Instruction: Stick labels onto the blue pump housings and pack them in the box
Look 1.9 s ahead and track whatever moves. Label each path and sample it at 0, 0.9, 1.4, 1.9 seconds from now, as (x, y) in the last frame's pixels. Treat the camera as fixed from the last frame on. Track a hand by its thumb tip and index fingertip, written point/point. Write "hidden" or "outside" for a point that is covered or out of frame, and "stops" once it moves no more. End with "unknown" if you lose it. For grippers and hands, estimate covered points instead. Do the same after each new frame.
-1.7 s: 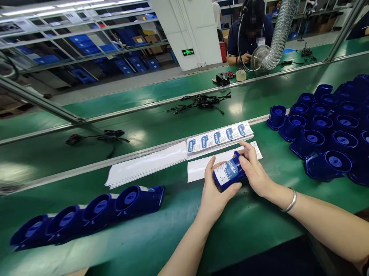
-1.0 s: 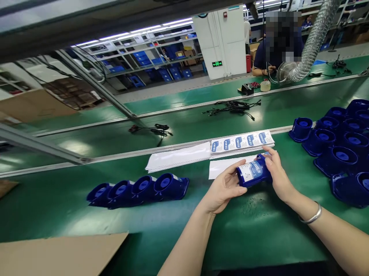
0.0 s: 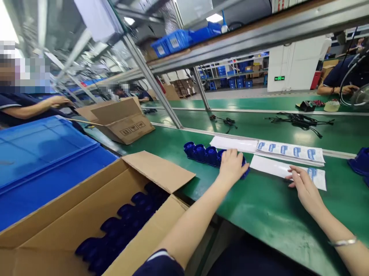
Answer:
left hand: (249, 163)/(245, 157) outside unknown
right hand: (293, 173)/(288, 168) outside/(364, 147) unknown

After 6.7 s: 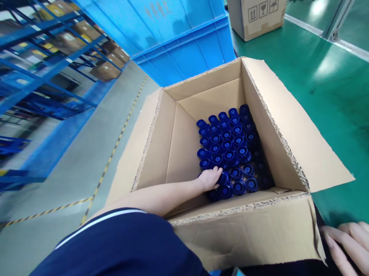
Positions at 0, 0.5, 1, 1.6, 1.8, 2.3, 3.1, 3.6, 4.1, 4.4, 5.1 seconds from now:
blue pump housing: hidden hidden outside outside outside (227, 106) (245, 132) (254, 144) hidden hidden hidden
left hand: (218, 181)/(219, 174) (217, 179)/(217, 171) (224, 164)/(220, 155) outside outside (233, 113)/(224, 97) unknown

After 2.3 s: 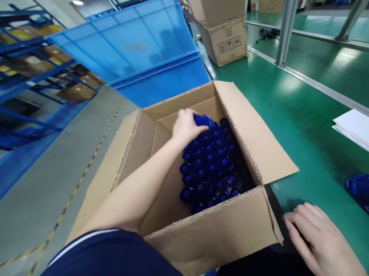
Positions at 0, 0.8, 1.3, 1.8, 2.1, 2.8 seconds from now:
blue pump housing: (203, 123) (224, 144) (234, 154) hidden hidden hidden
right hand: (290, 227)/(284, 225) (288, 233)/(286, 223) (287, 230)/(284, 221) (284, 212)/(288, 220) (284, 214)/(287, 219) (282, 213)/(285, 216)

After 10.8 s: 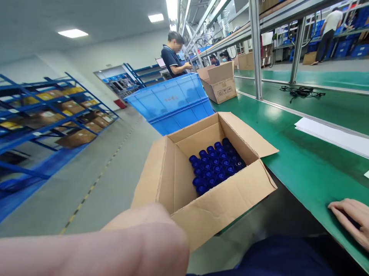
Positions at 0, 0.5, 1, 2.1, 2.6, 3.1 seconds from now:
right hand: (330, 213)/(323, 208) (363, 202)/(356, 201) outside unknown

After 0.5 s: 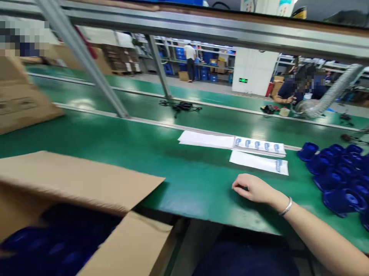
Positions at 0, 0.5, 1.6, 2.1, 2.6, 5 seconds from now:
blue pump housing: (343, 202) (343, 202) (343, 202) (338, 192) (272, 152) (247, 158)
blue and white label: (281, 166) (281, 166) hidden hidden hidden (282, 192)
right hand: (235, 188)/(233, 191) (277, 160)/(278, 162) (284, 159)/(298, 141) (267, 165)/(268, 163) (277, 166)/(284, 166) (289, 190)/(284, 191)

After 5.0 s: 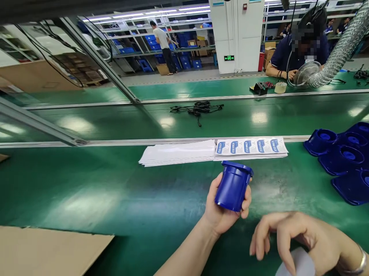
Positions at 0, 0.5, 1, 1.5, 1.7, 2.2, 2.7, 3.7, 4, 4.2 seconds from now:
blue pump housing: (233, 186) (246, 186) (252, 191) (251, 190) (249, 191) (247, 191) (249, 191) (251, 190) stops
blue and white label: (297, 264) outside (279, 214) (274, 195) (274, 192) (273, 194) stops
left hand: (223, 172)/(250, 180) (233, 174)/(252, 182) (254, 195)/(249, 173) (259, 196)/(254, 178) (259, 196)/(253, 177) (255, 191)/(252, 177) (255, 191)/(254, 178) (255, 191)/(254, 179) (256, 191)/(254, 179) (261, 199)/(253, 178)
right hand: outside outside (280, 220)/(285, 215) (269, 196)/(277, 191) (268, 198)/(272, 186) (265, 199)/(272, 192) (264, 198)/(268, 191) stops

